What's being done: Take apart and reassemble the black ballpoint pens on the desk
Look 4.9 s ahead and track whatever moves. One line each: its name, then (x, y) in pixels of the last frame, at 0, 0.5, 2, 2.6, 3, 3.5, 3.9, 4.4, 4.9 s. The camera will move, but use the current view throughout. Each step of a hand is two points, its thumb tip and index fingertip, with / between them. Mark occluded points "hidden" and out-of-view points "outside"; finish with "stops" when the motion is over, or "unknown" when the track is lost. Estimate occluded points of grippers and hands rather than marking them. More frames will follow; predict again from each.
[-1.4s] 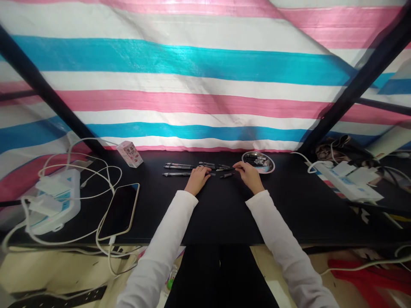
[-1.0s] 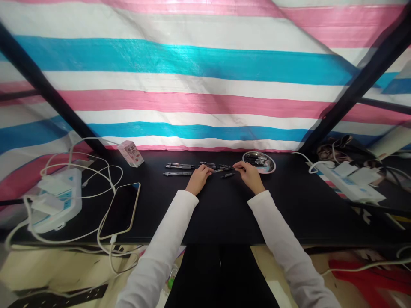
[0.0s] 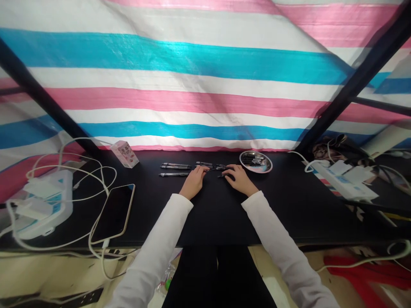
black ballpoint pen: (207, 169) (206, 169) (214, 174) (215, 176) stops
left hand: (205, 173)/(209, 170) (202, 172)/(207, 170) (212, 179)/(217, 174) stops
right hand: (226, 176)/(224, 174) (229, 171)/(228, 169) (221, 175)/(220, 177) (221, 176)/(221, 178) (220, 178)/(221, 176) (220, 178)/(220, 176) (218, 179)/(219, 175) (218, 178)/(219, 179) (220, 176)/(222, 184)

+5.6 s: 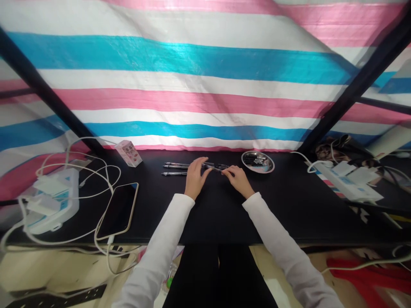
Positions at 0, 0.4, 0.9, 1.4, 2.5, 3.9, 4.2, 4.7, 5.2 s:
black ballpoint pen: (213, 169) (215, 171) (213, 173) (213, 173) (180, 183) (177, 171) stops
left hand: (211, 169)/(208, 160) (208, 151)/(213, 154) (211, 147)/(208, 161) (212, 149)/(210, 163) (176, 176)/(166, 173) (209, 176)/(213, 171) (212, 171)/(214, 168) (212, 173)/(211, 173) (211, 172)/(214, 169)
right hand: (223, 171)/(222, 175) (224, 169)/(218, 173) (224, 169)/(219, 176) (224, 170)/(220, 177) (223, 172)/(221, 178) (260, 169)/(258, 165) (258, 168)/(256, 167) (258, 168)/(257, 168) (228, 169)/(230, 168)

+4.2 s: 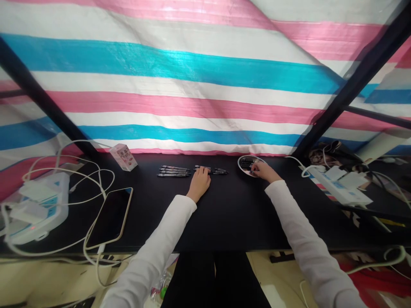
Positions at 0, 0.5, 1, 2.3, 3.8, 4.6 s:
right hand: (254, 173)/(252, 171) (254, 172)/(253, 172) (225, 174)/(226, 173) (222, 179)/(221, 178) (222, 181)/(220, 179) (224, 176)/(221, 176)

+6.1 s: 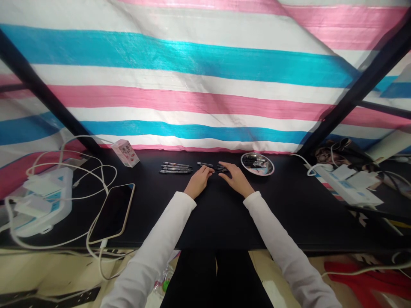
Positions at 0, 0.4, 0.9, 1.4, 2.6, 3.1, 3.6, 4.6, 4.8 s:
black ballpoint pen: (209, 169) (208, 168) (208, 167) (209, 168) (215, 172) (216, 175) stops
left hand: (211, 173)/(215, 172) (207, 170)/(210, 169) (204, 169)/(207, 168) (204, 170)/(207, 169) (212, 175)/(215, 173) stops
right hand: (223, 173)/(219, 164) (225, 174)/(222, 171) (228, 171)/(227, 170) (230, 168)/(228, 167) (223, 174)/(221, 172) (222, 174)/(222, 178) (222, 174)/(223, 179) (221, 175)/(222, 179) (220, 177)/(221, 177)

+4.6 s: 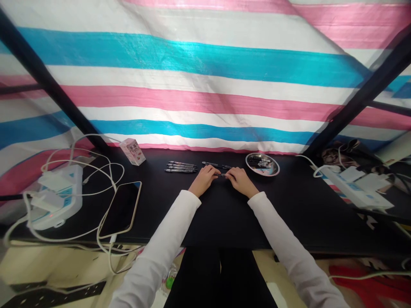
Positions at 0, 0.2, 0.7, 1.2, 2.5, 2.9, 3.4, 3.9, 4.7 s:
black ballpoint pen: (221, 175) (221, 175) (221, 174) (214, 174) (218, 175) (213, 179) (209, 181) (197, 177) (182, 173)
left hand: (217, 176)/(221, 174) (217, 176)/(221, 175) (219, 174)/(222, 172) (204, 159)/(209, 158) (215, 155)/(215, 161) (202, 155)/(206, 164) (200, 159)/(202, 165) unknown
right hand: (226, 175)/(227, 179) (225, 177)/(226, 177) (226, 175)/(227, 181) (223, 172)/(218, 184) (227, 168)/(220, 182) (228, 168)/(220, 182) (227, 168)/(219, 182) (227, 168)/(220, 182) (236, 169)/(233, 169)

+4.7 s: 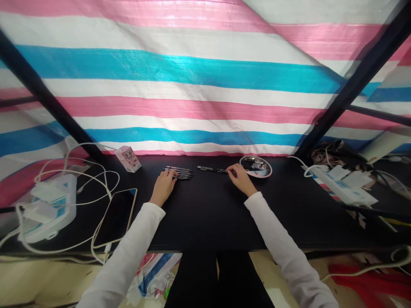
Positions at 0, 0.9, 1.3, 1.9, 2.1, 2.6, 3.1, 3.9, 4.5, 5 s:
left hand: (176, 179)/(178, 176) (205, 178)/(209, 174) (209, 175)/(212, 172) (209, 176)/(209, 177) (209, 176)/(210, 177) (210, 175)/(212, 176) (210, 176)/(212, 176) (210, 174)/(215, 172) (208, 175)/(208, 175) (206, 174)/(207, 174)
right hand: (230, 172)/(228, 172) (249, 162)/(249, 163) (224, 173)/(224, 173) (224, 175)/(221, 174) (224, 175)/(221, 172) (225, 177)/(220, 172) (224, 177)/(220, 172) (222, 178)/(218, 176) (234, 171)/(229, 170) (234, 172)/(228, 170)

